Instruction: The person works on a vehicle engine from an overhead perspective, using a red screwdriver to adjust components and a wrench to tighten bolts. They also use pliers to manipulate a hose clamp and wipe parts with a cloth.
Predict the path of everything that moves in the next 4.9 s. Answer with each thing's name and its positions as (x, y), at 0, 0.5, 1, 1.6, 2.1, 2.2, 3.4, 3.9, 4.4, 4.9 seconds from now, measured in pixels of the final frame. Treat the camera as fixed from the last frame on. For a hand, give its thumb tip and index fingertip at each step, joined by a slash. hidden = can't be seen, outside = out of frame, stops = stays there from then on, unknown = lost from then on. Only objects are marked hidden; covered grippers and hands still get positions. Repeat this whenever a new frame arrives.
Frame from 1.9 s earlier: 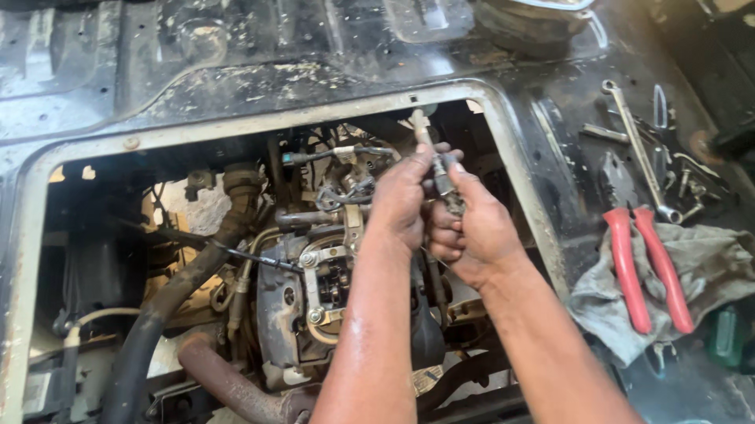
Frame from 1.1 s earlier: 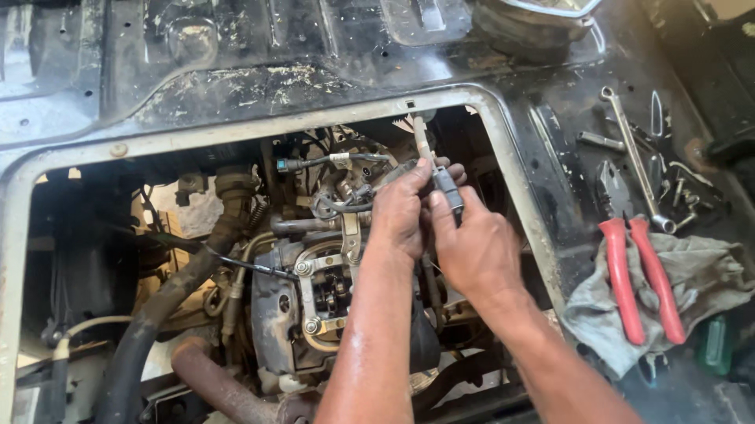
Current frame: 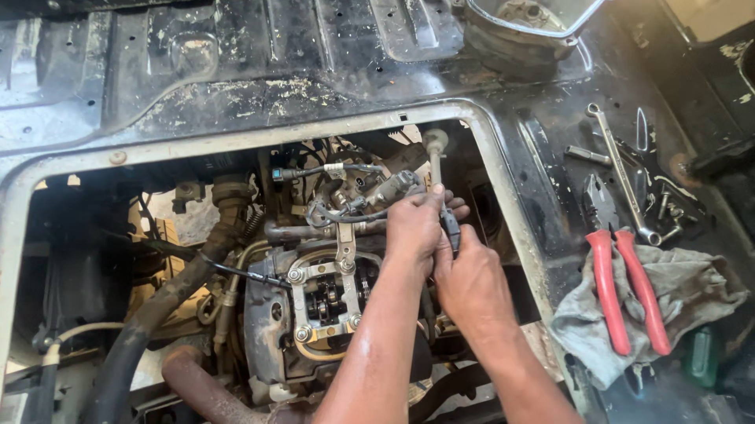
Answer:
metal injector with black plug: (452, 230) (461, 237) (455, 265) (459, 261) (452, 243) (451, 248) (450, 250) (459, 240) (457, 239) (455, 248)
left hand: (437, 186)/(451, 196) (442, 192)/(452, 201) (442, 192)/(452, 201) (445, 189)/(458, 200) (444, 193)/(454, 204) stops
right hand: (442, 232)/(456, 244) (450, 237)/(445, 260) (455, 237)/(438, 259) (455, 242)/(432, 249) (435, 237)/(459, 239) (435, 245)/(460, 250) (435, 251)/(449, 252) (444, 239)/(445, 256) (436, 250)/(468, 220) (430, 252)/(436, 250)

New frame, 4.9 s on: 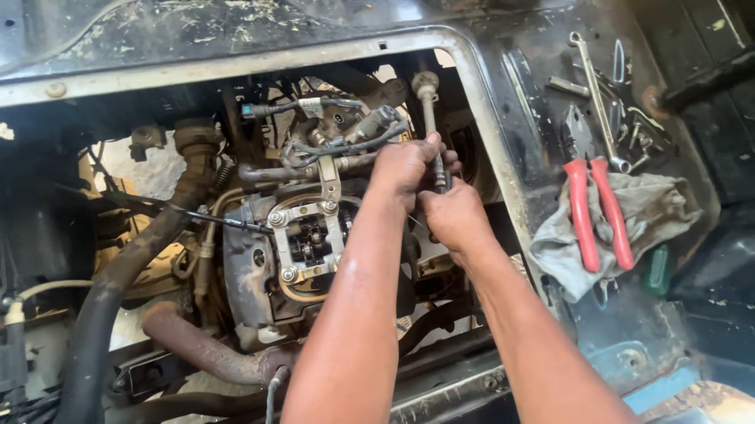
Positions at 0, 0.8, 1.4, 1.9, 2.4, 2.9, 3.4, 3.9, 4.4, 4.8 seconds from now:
grey hose with round fitting: (428, 114) (423, 113) (427, 113) (416, 115) (425, 120) (420, 112) (419, 106) (413, 110) (419, 105) (429, 104)
metal injector with black plug: (444, 188) (442, 190) (439, 169) (436, 178) (440, 199) (433, 183) (425, 253) (656, 108) (652, 132) (652, 132)
left hand: (436, 135)/(444, 146) (435, 139)/(441, 151) (431, 137)/(437, 149) (431, 141)/(437, 151) (433, 140)/(436, 156) (433, 141)/(436, 150) (425, 133)/(435, 147) (446, 157)/(421, 149) (443, 176)/(413, 147) (416, 163)/(412, 160)
right hand: (418, 194)/(424, 192) (415, 195)/(432, 191) (430, 184)/(448, 202) (423, 171)/(441, 168) (447, 166)/(426, 193) (416, 185)/(445, 169) (410, 258)/(420, 263) (647, 125)/(679, 100) (436, 104)/(441, 85) (398, 102)/(411, 100)

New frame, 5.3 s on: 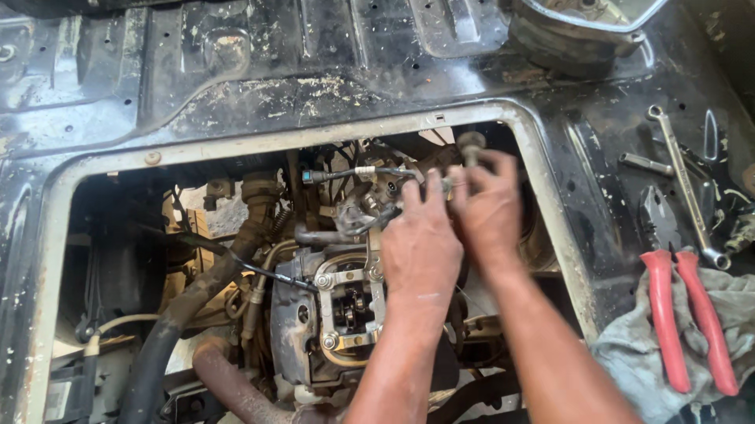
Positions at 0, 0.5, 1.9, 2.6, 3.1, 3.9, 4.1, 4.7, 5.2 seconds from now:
grey hose with round fitting: (472, 168) (474, 183) (469, 182) (462, 161) (461, 155) (468, 158) stops
grey cable with connector: (380, 219) (387, 213) (330, 216) (348, 223) stops
small hex key: hidden hidden hidden hidden outside (245, 174) hidden hidden hidden
left hand: (436, 214)/(430, 173) (359, 201)/(359, 207) (292, 200)/(274, 182) (219, 185)/(218, 174) outside (258, 182)/(286, 200) (277, 161)/(280, 180) (289, 179)/(287, 178) (366, 165)/(361, 155)
right hand: (456, 171)/(464, 171) (454, 197)/(467, 173) (459, 207)/(457, 180) (448, 215)/(452, 158) (440, 221)/(431, 158) (456, 221)/(437, 159) (450, 223)/(435, 162) (450, 230)/(437, 160) (453, 224)/(434, 160)

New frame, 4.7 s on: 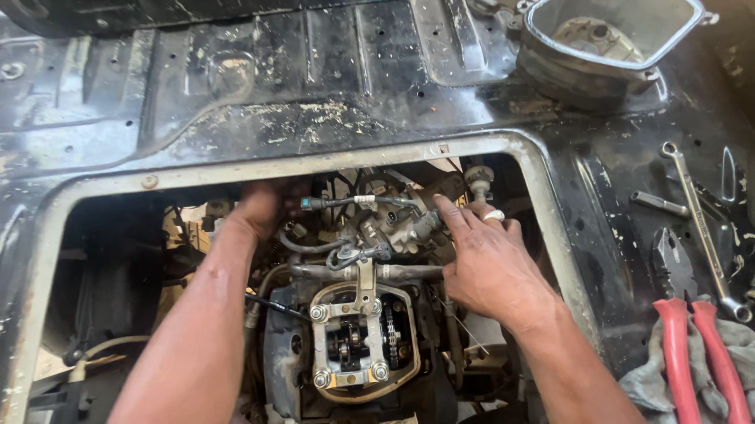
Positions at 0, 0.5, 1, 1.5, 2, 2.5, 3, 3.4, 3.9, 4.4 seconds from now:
grey hose with round fitting: (480, 194) (477, 192) (479, 200) (487, 238) stops
left hand: (293, 199)/(292, 196) (371, 188)/(366, 177) (309, 226)/(315, 231) (378, 231)/(378, 227) (420, 261)/(408, 252) (404, 242)/(390, 238) (406, 244)/(390, 231) stops
right hand: (457, 269)/(444, 193) (460, 262)/(441, 193) (462, 261)/(439, 195) (394, 258)/(396, 206) (454, 203)/(445, 192) (432, 181)/(423, 175) (435, 185)/(437, 187) stops

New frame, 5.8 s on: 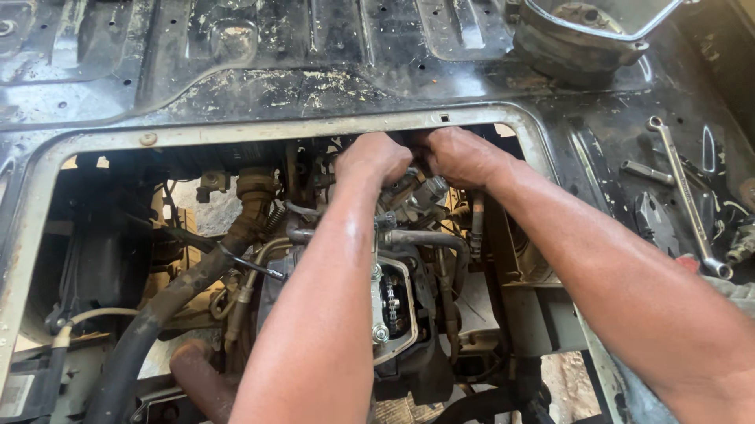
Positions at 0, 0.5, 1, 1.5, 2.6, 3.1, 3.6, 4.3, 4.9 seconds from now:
left hand: (397, 161)/(390, 156) (395, 158)/(385, 158) (396, 158)/(386, 161) (395, 160)/(384, 162) (394, 161)/(380, 165) (390, 161)/(377, 167) (378, 145)/(373, 140) (395, 161)/(382, 155) (390, 152)/(379, 148)
right hand: (430, 155)/(415, 150) (431, 158)/(423, 151) (451, 153)/(463, 158) (451, 157)/(455, 154) (422, 160)/(415, 161) (422, 162)/(412, 164) (404, 157)/(392, 153) (398, 151)/(405, 158) (444, 178)/(454, 177)

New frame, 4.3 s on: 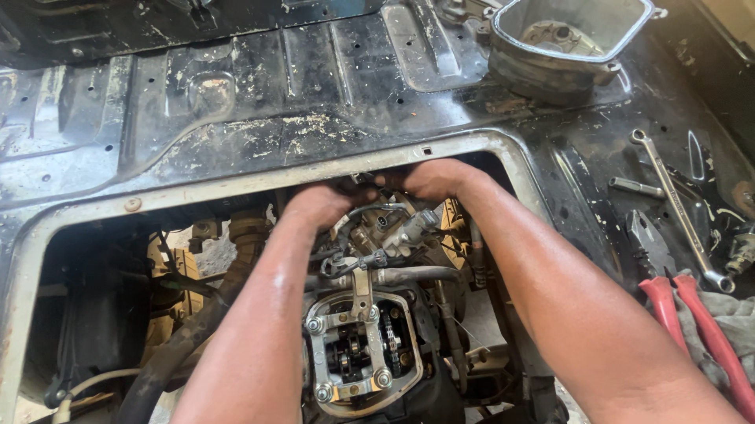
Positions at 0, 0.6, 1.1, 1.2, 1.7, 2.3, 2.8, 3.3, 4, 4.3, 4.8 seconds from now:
left hand: (377, 194)/(365, 186) (371, 185)/(362, 179) (393, 185)/(387, 170) (392, 186)/(386, 171) (363, 195)/(361, 191) (362, 184)/(371, 175) (367, 184)/(365, 173) (383, 185)/(379, 164) (376, 176)/(382, 181) (364, 178)/(379, 187) (236, 207)/(243, 215)
right hand: (379, 183)/(390, 187) (434, 200)/(444, 197) (433, 201)/(438, 202) (434, 199)/(441, 199) (424, 198)/(427, 202) (424, 198)/(424, 200) (419, 200)/(417, 203) (418, 196)/(414, 201) (420, 201)/(421, 203) stops

